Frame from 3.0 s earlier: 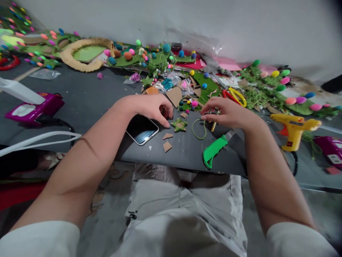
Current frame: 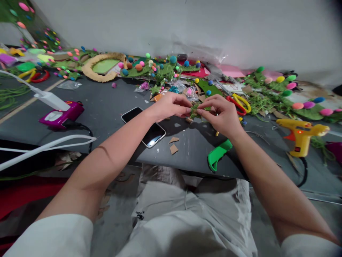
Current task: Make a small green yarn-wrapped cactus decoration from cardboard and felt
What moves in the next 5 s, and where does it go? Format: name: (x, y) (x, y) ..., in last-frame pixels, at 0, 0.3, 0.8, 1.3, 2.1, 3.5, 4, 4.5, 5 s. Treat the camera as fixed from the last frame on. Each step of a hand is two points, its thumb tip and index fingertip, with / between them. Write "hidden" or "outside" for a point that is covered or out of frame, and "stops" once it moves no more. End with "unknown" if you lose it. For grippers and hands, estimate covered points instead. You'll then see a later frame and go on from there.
right hand: (198, 111)/(198, 109) (197, 112)/(198, 110) (199, 112)/(195, 110) (198, 112)/(194, 110) (205, 102)/(202, 104) (199, 109)/(200, 109) (196, 110)/(201, 109) stops

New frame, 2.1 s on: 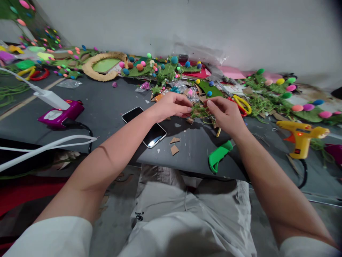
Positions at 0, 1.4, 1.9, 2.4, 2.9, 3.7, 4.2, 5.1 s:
green yarn-wrapped cardboard cactus piece: (197, 111) (195, 113) (194, 114) (196, 114) (195, 113) (197, 115) (197, 116) (195, 120)
green yarn strand: (206, 114) (204, 121) (203, 122) (204, 119) (204, 121) (205, 125) (209, 126) (206, 130)
left hand: (193, 111)/(193, 108) (193, 113)/(194, 110) (195, 114)/(195, 110) (194, 114)/(195, 111) (195, 114)/(195, 111) (194, 114)/(194, 111) (194, 116)/(193, 111) (194, 118)/(193, 114)
right hand: (206, 103)/(203, 105) (200, 110)/(201, 110) (197, 110)/(203, 109) (199, 108)/(203, 108) (197, 108)/(200, 109) (203, 102)/(201, 110) (201, 113)/(201, 117) (196, 112)/(198, 112)

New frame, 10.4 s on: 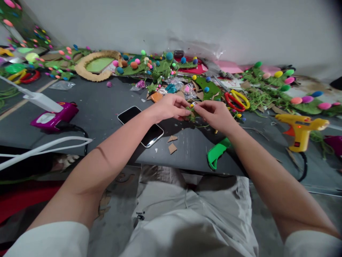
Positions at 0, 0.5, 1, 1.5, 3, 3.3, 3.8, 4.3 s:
right hand: (193, 107)/(195, 113) (193, 106)/(198, 117) (193, 105)/(201, 119) (193, 106)/(198, 118) (192, 108)/(194, 110) (193, 106)/(195, 110) (192, 109)/(196, 113) (192, 110)/(194, 113)

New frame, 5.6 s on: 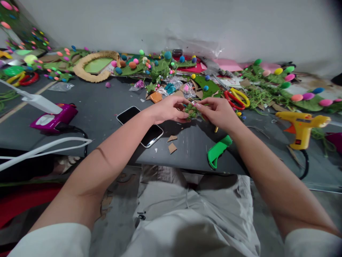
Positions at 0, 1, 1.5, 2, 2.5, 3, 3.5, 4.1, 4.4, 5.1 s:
green yarn strand: (200, 118) (202, 122) (200, 114) (195, 109) (192, 109) (193, 110) (195, 108) hidden hidden hidden
left hand: (193, 118)/(194, 107) (193, 118)/(192, 109) (191, 113)/(191, 104) (188, 115)/(188, 104) (188, 117)/(190, 102) (190, 118)/(194, 104) (189, 116)/(193, 103) (192, 115)/(195, 104) (191, 113)/(193, 104) (189, 112)/(194, 105)
right hand: (193, 106)/(196, 111) (191, 108)/(195, 115) (198, 98)/(197, 111) (194, 110)/(195, 108) (194, 111)/(190, 110) (194, 109)/(192, 108) (197, 108)/(194, 106) (195, 109)/(191, 109) (195, 109)/(192, 109) (192, 112)/(192, 108)

